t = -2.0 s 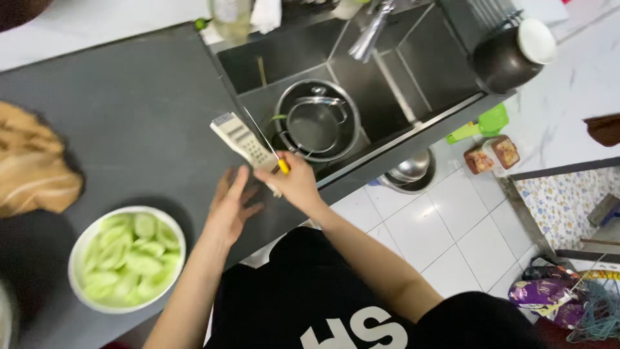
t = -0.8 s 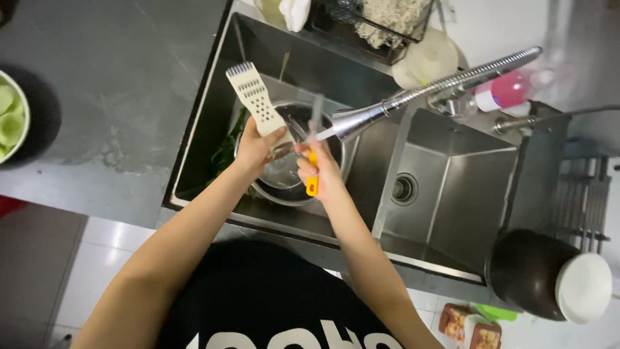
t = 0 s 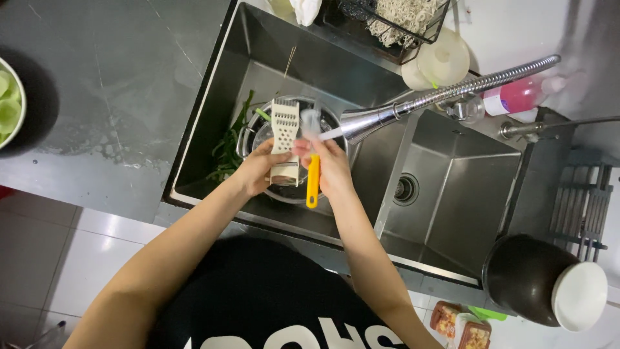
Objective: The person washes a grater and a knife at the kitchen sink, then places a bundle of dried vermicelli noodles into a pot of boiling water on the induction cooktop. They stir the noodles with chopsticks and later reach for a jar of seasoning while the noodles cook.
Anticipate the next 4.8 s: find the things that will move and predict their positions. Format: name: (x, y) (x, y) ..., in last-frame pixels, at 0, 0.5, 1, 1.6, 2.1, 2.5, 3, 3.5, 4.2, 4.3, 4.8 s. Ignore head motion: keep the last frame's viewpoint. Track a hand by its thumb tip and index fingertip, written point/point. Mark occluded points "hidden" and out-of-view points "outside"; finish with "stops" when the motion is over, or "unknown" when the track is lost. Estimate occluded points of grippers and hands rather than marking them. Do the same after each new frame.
white plastic grater: (285, 139) (301, 96) (291, 103) (286, 109) (271, 115) (269, 146) (304, 132) (228, 119) hidden hidden hidden
yellow-handled knife: (315, 157) (338, 160) (333, 154) (331, 163) (321, 170) (299, 171) (400, 145) (431, 97) (481, 125) (488, 109) hidden
left hand: (288, 154)/(288, 139) (310, 110)/(308, 96) (299, 117)/(296, 105) (298, 120)/(292, 110) (294, 137)/(282, 121) (279, 165)/(285, 158) (288, 158)/(285, 144) (206, 125)/(198, 107) unknown
right hand: (314, 137)/(306, 135) (326, 143)/(332, 140) (316, 143)/(325, 137) (316, 147)/(324, 142) (317, 145)/(316, 140) (292, 157)/(287, 155) (400, 130)/(399, 124) (438, 79)/(438, 76) (470, 142)/(460, 102) (473, 127)/(461, 77) unknown

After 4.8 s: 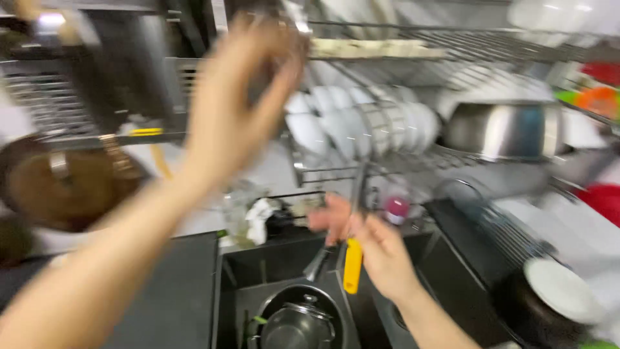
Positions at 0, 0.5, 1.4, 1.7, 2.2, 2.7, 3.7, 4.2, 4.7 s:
yellow-handled knife: (356, 231) outside hidden hidden hidden hidden hidden hidden hidden
left hand: (296, 78)/(296, 56) outside (231, 65)/(235, 44) (246, 135)/(244, 112) outside unknown
right hand: (355, 219)/(329, 201) (250, 87)/(245, 67) (217, 133)/(210, 135) (245, 205)/(245, 193) outside outside unknown

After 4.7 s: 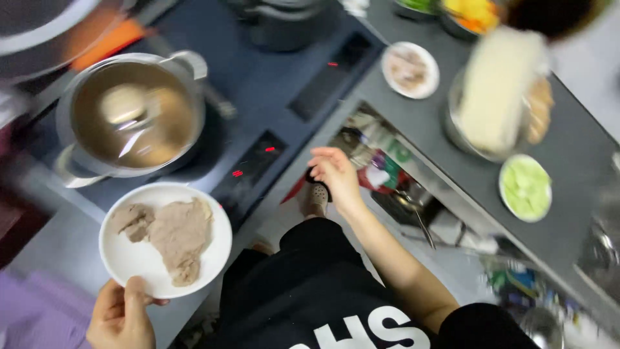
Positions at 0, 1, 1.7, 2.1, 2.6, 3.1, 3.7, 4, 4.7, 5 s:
white plate with boiled meat: (166, 239) (435, 121) (458, 103) stops
steel mesh colander: (487, 114) (522, 106) (528, 109) stops
bundle of dried vermicelli noodles: (499, 89) (529, 80) (534, 104) stops
long dark cooking chopsticks: (197, 80) (197, 80) (197, 80) (197, 80) (164, 63) (32, 137) outside outside outside outside
amber glass pot lid with knob: (131, 114) (131, 114) (131, 114) (131, 114) (131, 114) (131, 114) (110, 123) (90, 118) (116, 86) (109, 120)
left hand: (135, 281)/(138, 271) (403, 130)/(400, 131) (432, 115)/(419, 119) (323, 153)/(311, 142) (95, 173)/(68, 162) (92, 140)/(104, 124) (49, 253)/(54, 237) (40, 251)/(43, 236) (50, 241)/(55, 226) (54, 238)/(60, 223)
right hand: (316, 162)/(311, 155) (503, 140)/(488, 137) (492, 140)/(479, 141) (393, 107)/(382, 101) (206, 111)/(213, 102) (160, 157)/(155, 176) (108, 137)/(77, 92) (92, 108)/(83, 73) (101, 53)/(115, 64) (100, 125)/(82, 81)

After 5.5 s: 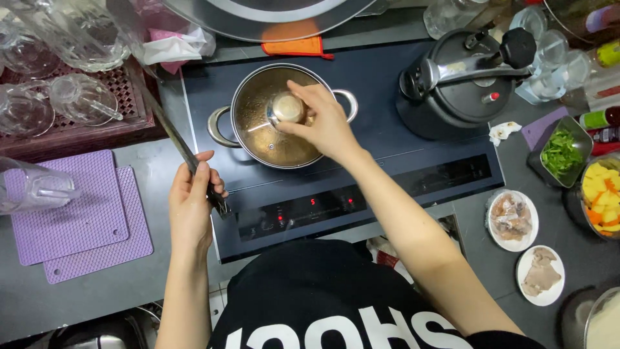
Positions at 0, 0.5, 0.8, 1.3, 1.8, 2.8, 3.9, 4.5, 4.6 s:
steel mesh colander: (603, 322) (603, 322) (603, 322) (603, 322) (603, 322) (603, 322) (603, 322) (597, 329) outside
bundle of dried vermicelli noodles: (607, 328) (607, 328) (607, 328) (607, 328) (607, 328) (607, 328) (607, 328) (615, 309) outside
long dark cooking chopsticks: (177, 141) (188, 136) (194, 135) (207, 131) (185, 137) (54, 302) (537, 257) outside outside
amber glass pot lid with knob: (284, 115) (285, 112) (285, 112) (285, 112) (283, 110) (150, 195) hidden hidden hidden
left hand: (204, 164)/(212, 154) (208, 160)/(215, 151) (212, 161)/(219, 152) (221, 158)/(228, 149) (207, 164)/(216, 155) (90, 297)/(94, 278) (445, 255)/(447, 255) (521, 333)/(517, 323) (526, 333)/(515, 313)
right hand: (281, 127)/(288, 83) (358, 124)/(358, 119) (357, 136)/(355, 131) (354, 148)/(353, 143) (269, 116)/(280, 74) (166, 180)/(157, 186) (510, 289)/(529, 285) outside/(556, 345) outside

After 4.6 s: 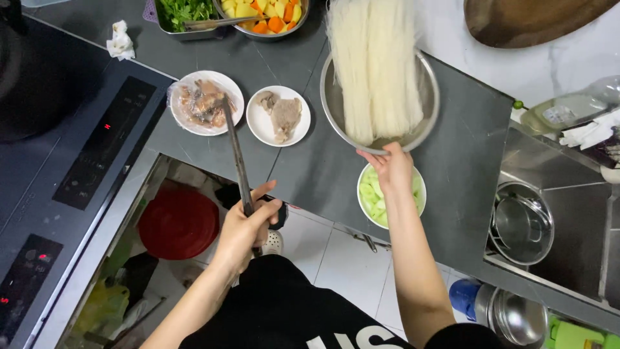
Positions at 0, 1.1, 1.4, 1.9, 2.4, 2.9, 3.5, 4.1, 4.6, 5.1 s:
steel mesh colander: (379, 99) (202, 200) (166, 221) (166, 221) (167, 222) (212, 209) (204, 257) outside outside outside
bundle of dried vermicelli noodles: (376, 70) (176, 171) (134, 193) (139, 198) (144, 203) (168, 190) (148, 248) outside outside outside
long dark cooking chopsticks: (240, 174) hidden hidden hidden hidden hidden hidden outside outside outside
tan dishcloth: (411, 69) (411, 69) (407, 76) (391, 16) (460, 75) (460, 75) (460, 75) hidden hidden hidden
white bowl of sliced cucumber: (391, 194) (391, 194) (391, 194) (391, 194) (391, 194) (389, 162) (358, 72) stops
small crumpled white tissue: hidden (415, 36) (415, 36) (422, 12) (486, 87) (486, 87) hidden hidden hidden hidden
right hand: (385, 145)/(377, 139) (376, 155)/(377, 137) (374, 93)/(385, 79) (374, 45)/(377, 27) (427, 110)/(427, 105) (399, 130)/(394, 131) (333, 62)/(324, 45) outside outside outside

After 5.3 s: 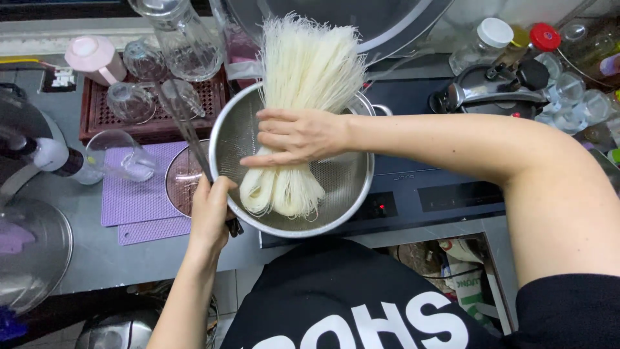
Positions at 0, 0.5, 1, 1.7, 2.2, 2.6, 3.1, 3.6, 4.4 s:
steel mesh colander: (291, 158) (265, 143) (235, 149) (227, 144) (229, 142) (229, 141) (232, 139) (236, 131) (278, 96)
bundle of dried vermicelli noodles: (298, 116) (291, 54) (368, 67) (336, 83) (339, 87) (343, 92) (341, 93) (338, 86) (357, 77)
long dark cooking chopsticks: (197, 150) (169, 141) (144, 162) (138, 161) (145, 159) (152, 164) (152, 161) (160, 157) (190, 103)
left hand: (229, 183)/(233, 175) (209, 169)/(211, 162) (186, 185)/(186, 173) (181, 183)/(179, 173) (183, 180)/(181, 173) (184, 180)/(183, 169) (187, 178)/(186, 167) (190, 169)/(189, 163) (230, 133)/(228, 126)
right hand: (271, 149)/(237, 163) (306, 77)/(315, 10) (352, 52)/(358, 41) (326, 87)/(344, 65) (345, 107)/(360, 85) (375, 113)/(375, 100) (360, 98)/(364, 89) (347, 109)/(352, 98) (297, 124)/(297, 121)

